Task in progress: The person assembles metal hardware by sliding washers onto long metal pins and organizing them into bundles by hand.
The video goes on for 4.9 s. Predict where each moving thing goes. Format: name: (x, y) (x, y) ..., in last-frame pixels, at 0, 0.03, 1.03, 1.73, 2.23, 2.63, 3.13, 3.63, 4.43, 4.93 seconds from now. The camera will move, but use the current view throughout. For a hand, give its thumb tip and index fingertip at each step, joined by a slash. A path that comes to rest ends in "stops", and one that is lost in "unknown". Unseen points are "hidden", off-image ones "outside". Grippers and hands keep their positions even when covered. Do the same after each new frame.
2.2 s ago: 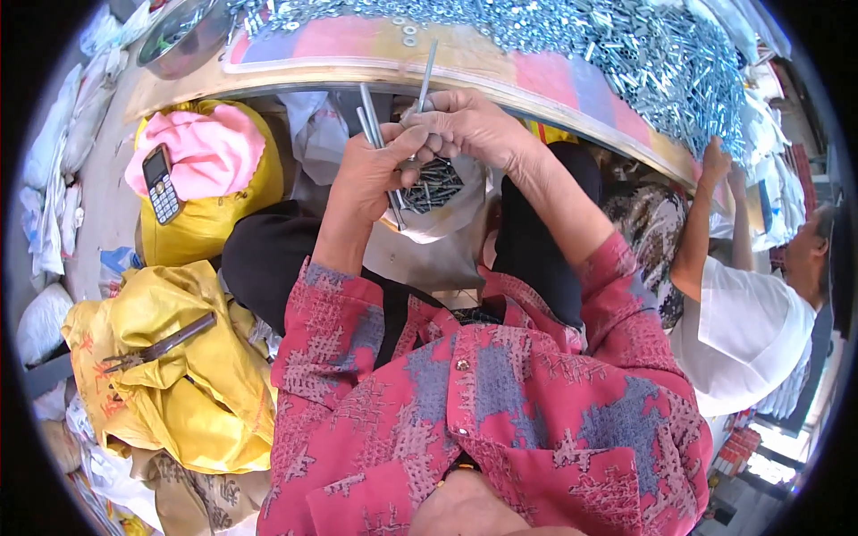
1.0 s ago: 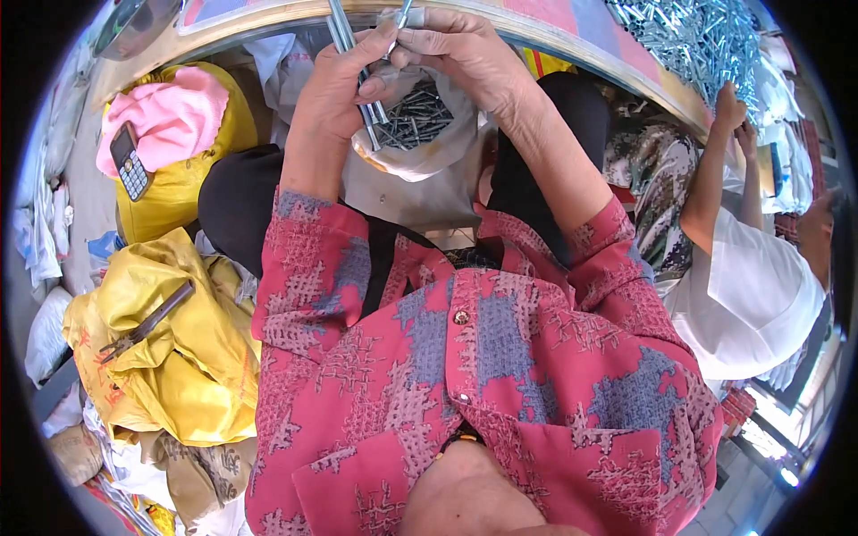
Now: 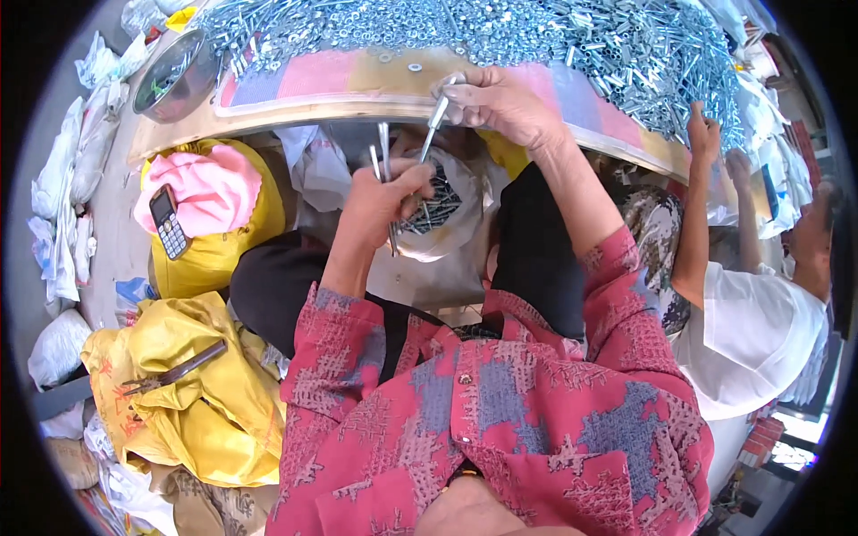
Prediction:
bunch of long metal pins: (386, 188) (385, 185) (387, 182) (365, 168) (391, 176) (399, 178) (406, 144) (402, 178) (405, 182) (392, 187)
long metal pin: (430, 137) (431, 132) (420, 129) (387, 117) (425, 125) (437, 123) (449, 116) (444, 129) (451, 132) (438, 133)
left hand: (425, 168)/(427, 176) (423, 164)/(426, 172) (414, 152)/(424, 152) (395, 136)/(404, 137) (427, 153)/(435, 153) (434, 154)/(443, 155) (441, 148)/(438, 154) (440, 160)/(437, 163) (446, 167)/(445, 167) (433, 170)/(431, 175)
right hand: (441, 104)/(435, 108) (432, 118)/(427, 123) (427, 93)/(419, 90) (407, 46)/(419, 43) (448, 69)/(443, 73) (459, 68)/(453, 74) (519, 186)/(489, 170) (557, 62)/(562, 69) (497, 71)/(500, 80) (457, 82)/(463, 92)

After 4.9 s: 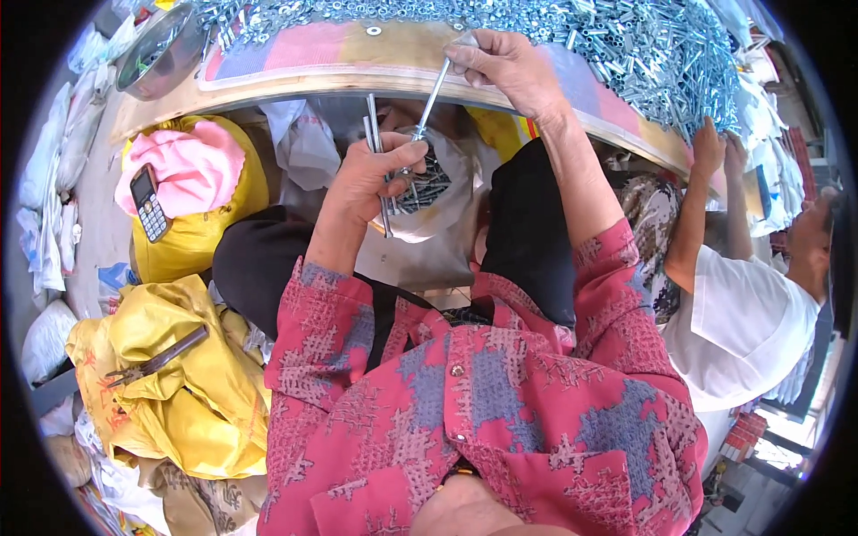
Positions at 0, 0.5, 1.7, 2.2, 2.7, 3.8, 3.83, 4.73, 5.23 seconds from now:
bunch of long metal pins: (378, 163) (369, 144) (339, 141) (345, 152) (367, 134) (409, 178) (407, 176) (380, 170) (391, 168)
long metal pin: (429, 107) (416, 84) (371, 110) (382, 98) (421, 118) hidden hidden hidden hidden
long metal pin: hidden hidden hidden hidden hidden (450, 132) (450, 127) (417, 119) (429, 124)
short metal sleeve: hidden hidden hidden hidden hidden hidden hidden (490, 60) (461, 67)
left hand: (422, 146)/(420, 151) (419, 137)/(415, 138) (381, 126)/(378, 125) (385, 136)/(385, 140) (395, 152)/(388, 153) (437, 159)/(443, 178) (436, 157)/(442, 176) (414, 150)/(423, 165) (421, 158)/(427, 171)
right hand: (452, 55)/(457, 66) (436, 62)/(420, 72) (476, 26)/(385, 30) (435, 77)/(402, 72) (418, 144)/(424, 133) (567, 41)/(574, 40) (567, 40)/(575, 39) (485, 58)/(484, 50) (482, 51)/(471, 54)

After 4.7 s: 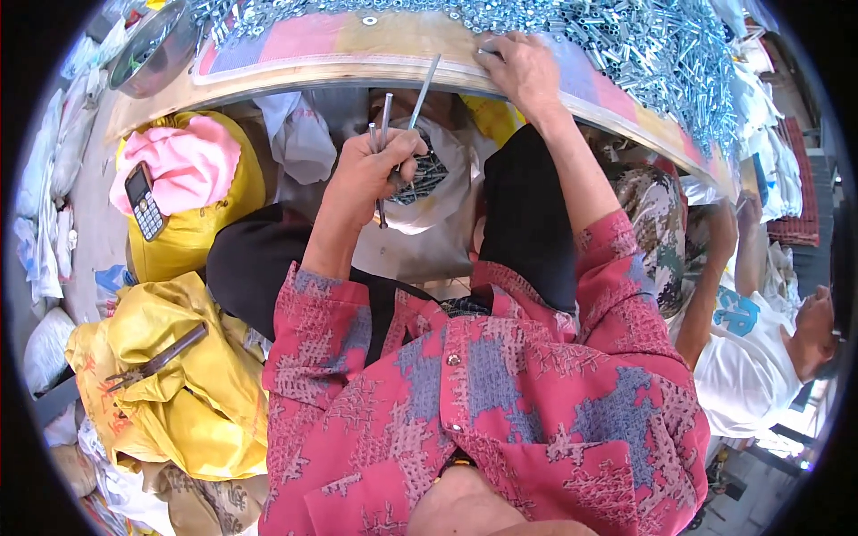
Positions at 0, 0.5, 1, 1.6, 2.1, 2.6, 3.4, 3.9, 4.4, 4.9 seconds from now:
bunch of long metal pins: (381, 158) (391, 157) (375, 130) (366, 157) (352, 151) (352, 138) (362, 134) (386, 143) (348, 137) (339, 143)
long metal pin: (417, 107) (429, 112) (405, 105) (400, 109) (378, 85) (395, 76) (380, 75) (415, 82) (361, 73) (353, 79)
short metal sleeve: (488, 48) (460, 55) (456, 40) (409, 74) (377, 116) (388, 103) hidden hidden hidden hidden
left hand: (415, 138)/(423, 153) (421, 145)/(428, 159) (401, 138)/(400, 154) (386, 112)/(399, 129) (364, 110)/(387, 112) (390, 112)/(402, 120) (391, 104)/(405, 105) (421, 114)/(429, 115) (371, 97)/(383, 108) (366, 103)/(372, 113)
right hand: (483, 47)/(482, 39) (480, 40)/(469, 43) (466, 29)/(454, 34) (403, 69)/(400, 81) (374, 84)/(364, 103) (396, 32)/(386, 50) (381, 22)/(380, 15) (430, 25)/(424, 39) (385, 75)/(382, 68) (377, 7)/outside

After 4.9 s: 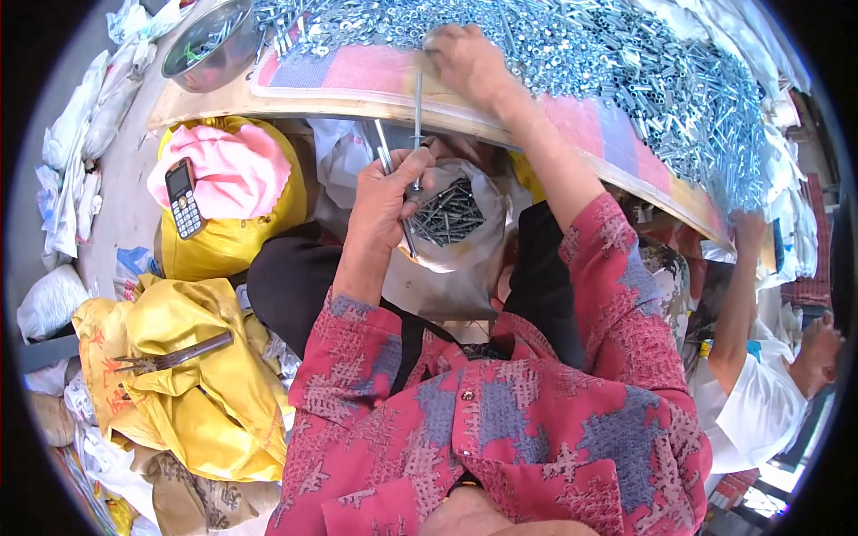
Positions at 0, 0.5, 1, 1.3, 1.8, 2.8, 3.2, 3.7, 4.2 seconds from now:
bunch of long metal pins: (394, 185) (409, 187) (410, 188) (432, 189) (436, 193) (438, 201) (422, 198) (387, 156) (441, 186)
long metal pin: (417, 123) (436, 126) (443, 134) (472, 134) (478, 136) (491, 151) (465, 136) (422, 104) (497, 157)
left hand: (426, 151)/(430, 161) (442, 153)/(445, 163) (451, 161)/(450, 169) (473, 174)/(470, 176) (473, 174)/(465, 177) (482, 192)/(474, 192) (452, 178)/(456, 183) (434, 154)/(430, 155) (449, 181)/(444, 181)
right hand: (444, 47)/(439, 35) (492, 63)/(489, 52) (469, 56)/(474, 65) (494, 74)/(490, 81) (529, 146)/(518, 135) (525, 100)/(529, 113) (472, 133)/(467, 136) (594, 95)/(489, 68) (563, 81)/(465, 69)

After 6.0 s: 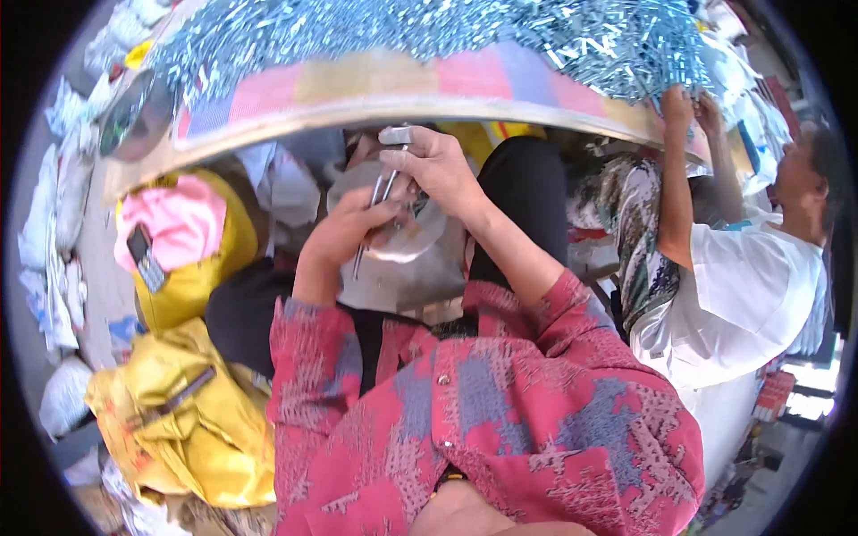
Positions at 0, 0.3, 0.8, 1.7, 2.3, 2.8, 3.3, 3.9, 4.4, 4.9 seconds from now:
bunch of long metal pins: (373, 214) (370, 221) (377, 218) (364, 216) (313, 177) (262, 218) (308, 203) (312, 172) (342, 194) (311, 166)
long metal pin: hidden (414, 159) (419, 159) (394, 142) (337, 123) (237, 148) (302, 130) (326, 120) (362, 125) (331, 114)
short metal sleeve: hidden hidden (503, 39) (443, 78) (335, 147) hidden hidden hidden hidden hidden
left hand: (400, 197)/(406, 202) (394, 187)/(404, 204) (400, 191)/(411, 205) (384, 173)/(402, 183) (341, 160)/(348, 175) (254, 167)/(265, 156) (310, 152)/(321, 144) (338, 140)/(346, 138) (359, 145)/(372, 141) (343, 134)/(350, 135)
right hand: (391, 154)/(385, 146) (481, 59)/(477, 64) (508, 45)/(508, 33) (455, 63)/(440, 66) (334, 126)/(333, 132) (231, 106)/(231, 100) (321, 73)/(318, 65) (321, 67)/(326, 59) (366, 73)/(360, 77) (335, 50)/(340, 42)

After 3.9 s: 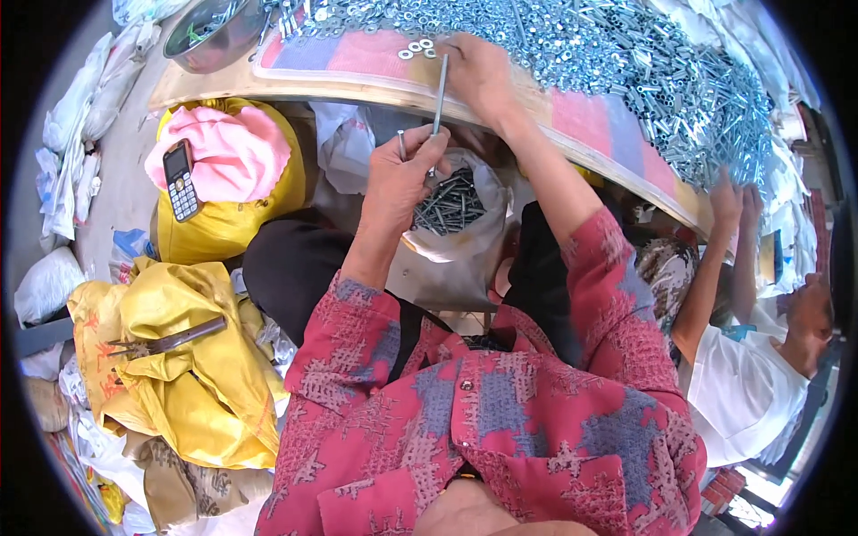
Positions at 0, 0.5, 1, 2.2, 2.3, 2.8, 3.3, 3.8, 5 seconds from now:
bunch of long metal pins: (405, 158) (430, 192) (408, 152) (422, 161) (434, 162) (464, 205) (462, 191) (462, 204) (374, 170)
long metal pin: (437, 113) (471, 132) (446, 109) (461, 118) (474, 123) (509, 153) (513, 149) (516, 155) (375, 99)
left hand: (446, 138)/(449, 138) (467, 152)/(476, 152) (453, 135)/(457, 137) (466, 144)/(469, 148) (476, 146)/(478, 149) (502, 179)/(503, 180) (504, 178)/(497, 176) (503, 186)/(497, 185) (420, 144)/(415, 146)
right hand: (442, 54)/(448, 49) (491, 82)/(482, 83) (457, 42)/(463, 36) (485, 46)/(492, 46) (504, 55)/(510, 58) (541, 102)/(536, 108) (576, 84)/(594, 92) (550, 104)/(548, 117) (592, 89)/(459, 62)

